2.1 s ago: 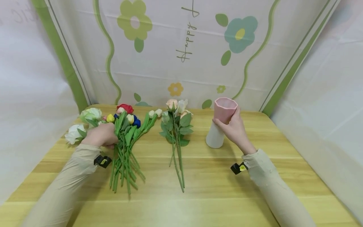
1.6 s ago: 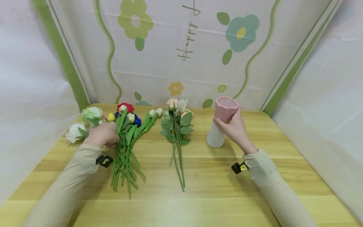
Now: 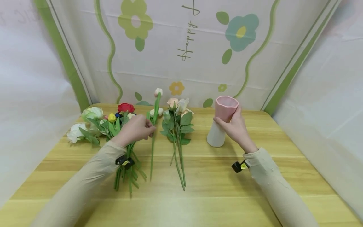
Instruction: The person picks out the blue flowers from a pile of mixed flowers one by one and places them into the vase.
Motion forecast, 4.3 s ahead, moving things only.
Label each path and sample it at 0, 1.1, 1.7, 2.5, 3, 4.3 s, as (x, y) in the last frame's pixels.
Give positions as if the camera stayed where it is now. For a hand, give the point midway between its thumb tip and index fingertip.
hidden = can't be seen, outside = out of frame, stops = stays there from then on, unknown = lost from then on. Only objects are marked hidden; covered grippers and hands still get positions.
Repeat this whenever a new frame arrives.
pale pinkish-white tulip: (158, 92) (178, 88) (182, 96) stops
left hand: (153, 133) (176, 118) (178, 125) (174, 125) (155, 130) (120, 137)

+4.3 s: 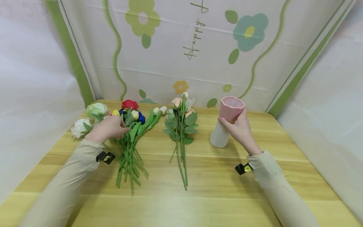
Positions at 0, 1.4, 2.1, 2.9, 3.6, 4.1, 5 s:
red rose: (130, 105) (130, 105) (129, 105) (132, 103) (135, 95) (147, 84) (190, 87)
left hand: (123, 134) (126, 141) (125, 143) (122, 139) (124, 134) (135, 130) (176, 129)

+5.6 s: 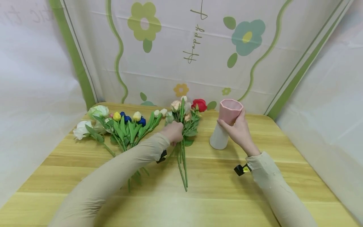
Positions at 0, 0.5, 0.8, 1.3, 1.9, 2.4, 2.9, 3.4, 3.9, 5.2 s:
pale yellow tulip: (137, 116) (137, 116) (137, 116) (137, 116) (137, 116) (137, 116) (137, 116) (137, 116) (137, 117) (142, 108)
left hand: (180, 138) (180, 140) (180, 139) (170, 134) (139, 129) (124, 132) (123, 139) (123, 144) (126, 147) (126, 138)

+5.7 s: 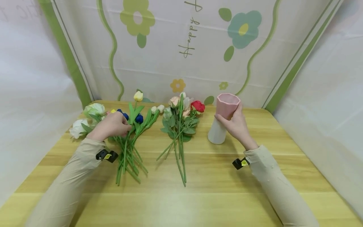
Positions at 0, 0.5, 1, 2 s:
pale yellow tulip: (138, 96) (144, 97) (166, 95) (192, 104)
left hand: (123, 131) (131, 132) (151, 130) (180, 122)

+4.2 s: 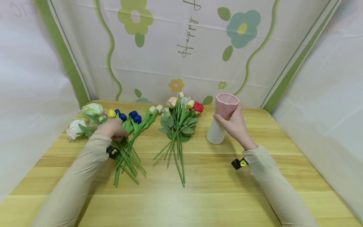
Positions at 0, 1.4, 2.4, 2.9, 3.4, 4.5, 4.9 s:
pink tulip: (105, 113) hidden hidden (112, 110) (119, 91) (168, 90) (194, 93)
left hand: (120, 137) (116, 127) (112, 137) (114, 121) (115, 123) (158, 128) (174, 123)

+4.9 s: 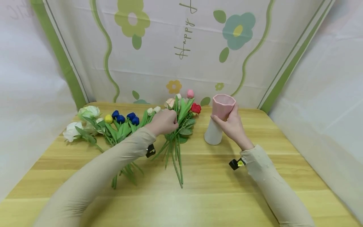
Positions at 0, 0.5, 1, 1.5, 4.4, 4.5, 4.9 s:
pink tulip: (191, 94) (192, 100) (196, 105) stops
pale green peony: (89, 113) (89, 113) (89, 113) (89, 113) hidden (102, 107) (106, 105)
left hand: (172, 124) (175, 128) (176, 131) (156, 131) unknown

